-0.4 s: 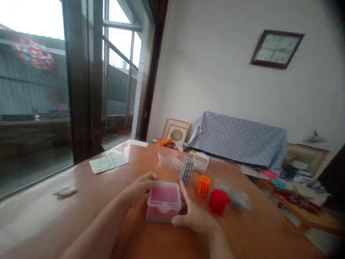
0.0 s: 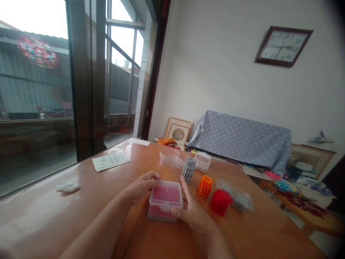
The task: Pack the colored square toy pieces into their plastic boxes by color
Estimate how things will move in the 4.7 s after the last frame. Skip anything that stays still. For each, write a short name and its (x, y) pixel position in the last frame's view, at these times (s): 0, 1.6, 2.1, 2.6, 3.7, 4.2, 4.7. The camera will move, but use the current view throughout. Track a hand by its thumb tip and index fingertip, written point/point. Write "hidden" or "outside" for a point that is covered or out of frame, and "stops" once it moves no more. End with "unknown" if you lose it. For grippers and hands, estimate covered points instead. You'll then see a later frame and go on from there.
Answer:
clear lidded box of pink pieces: (165, 201) (166, 200) (167, 198) (196, 191) (239, 181) stops
left hand: (157, 186)/(160, 180) (158, 187)/(161, 181) (161, 181)/(163, 178) (160, 170)/(164, 172) unknown
right hand: (175, 213)/(184, 180) (168, 220)/(179, 181) (169, 217)/(180, 180) (205, 211)/(214, 177) (242, 188)/(252, 174) (241, 189)/(255, 176) (245, 189)/(262, 178)

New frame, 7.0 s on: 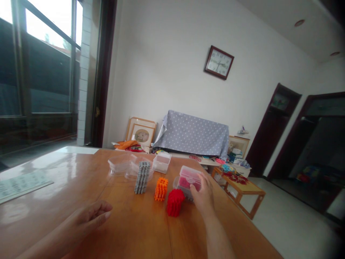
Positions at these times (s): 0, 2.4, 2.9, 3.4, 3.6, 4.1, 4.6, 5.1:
open clear plastic tub: (120, 165) (122, 165) (122, 165) (111, 162) (100, 168) (105, 214) (116, 224) (115, 222)
left hand: (112, 215)/(112, 218) (117, 175)/(118, 174) (119, 173)/(120, 173) (113, 172)/(110, 178) (97, 179)/(91, 189) (80, 226)/(72, 241) (93, 235)/(82, 252) (86, 229)/(89, 222)

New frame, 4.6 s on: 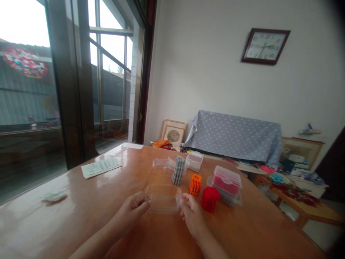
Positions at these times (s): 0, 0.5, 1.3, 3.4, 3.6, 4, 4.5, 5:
stack of red square pieces: (210, 199) (210, 199) (210, 199) (199, 200) (197, 201) (198, 203) (194, 202) (189, 197)
left hand: (151, 201)/(145, 210) (147, 196)/(147, 193) (146, 196)/(146, 194) (193, 196)/(197, 195) (193, 199)/(195, 195) (202, 222)/(202, 211) (145, 169)/(148, 171) (149, 173)/(152, 178)
right hand: (183, 198)/(182, 196) (181, 200)/(181, 197) (183, 199)/(185, 200) (208, 189)/(200, 192) (207, 189)/(198, 192) unknown

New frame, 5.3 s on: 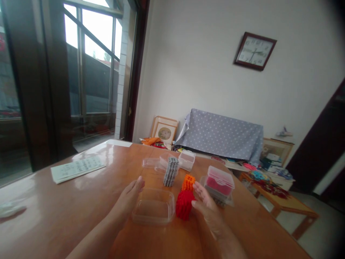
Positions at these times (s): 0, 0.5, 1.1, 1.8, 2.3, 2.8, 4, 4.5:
red square toy piece: hidden hidden (187, 196) (165, 199) (146, 209) (147, 209) (143, 209) (143, 208)
left hand: (142, 178)/(146, 184) (144, 178)/(145, 184) (146, 179)/(145, 186) (131, 175)/(144, 182) (134, 176)/(144, 184) stops
right hand: (194, 200)/(195, 184) (192, 201)/(191, 188) (192, 201)/(192, 188) (162, 205)/(164, 190) (142, 211)/(144, 208) (148, 204)/(145, 210) (140, 203)/(141, 212) (193, 193)/(191, 183)

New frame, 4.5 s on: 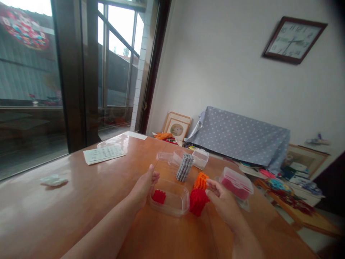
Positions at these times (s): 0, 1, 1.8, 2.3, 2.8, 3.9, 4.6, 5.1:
red square toy piece: hidden (200, 188) (174, 193) (160, 196) stops
left hand: (153, 165)/(161, 175) (154, 165)/(160, 175) (153, 165)/(160, 175) (154, 165)/(160, 175) (155, 165)/(160, 175) (156, 166)/(160, 176) (158, 167)/(161, 176) (169, 177)/(163, 172)
right hand: (208, 190)/(206, 181) (200, 196)/(199, 185) unknown

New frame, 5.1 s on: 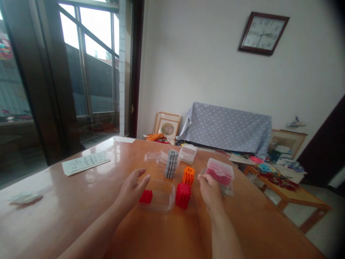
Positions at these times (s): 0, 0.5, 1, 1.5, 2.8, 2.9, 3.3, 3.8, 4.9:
red square toy piece: hidden hidden (189, 188) (178, 179) (147, 194) (147, 195) (147, 197) hidden (146, 196)
red square toy piece: hidden hidden hidden hidden hidden hidden hidden (185, 187) (157, 184)
left hand: (150, 175)/(147, 171) (185, 198)/(188, 180) (189, 198)/(192, 186) (174, 187)/(182, 176) (144, 194)/(152, 194) (147, 192)/(154, 196) (148, 194)/(152, 198) (179, 192)/(183, 186) (154, 191)/(159, 184)

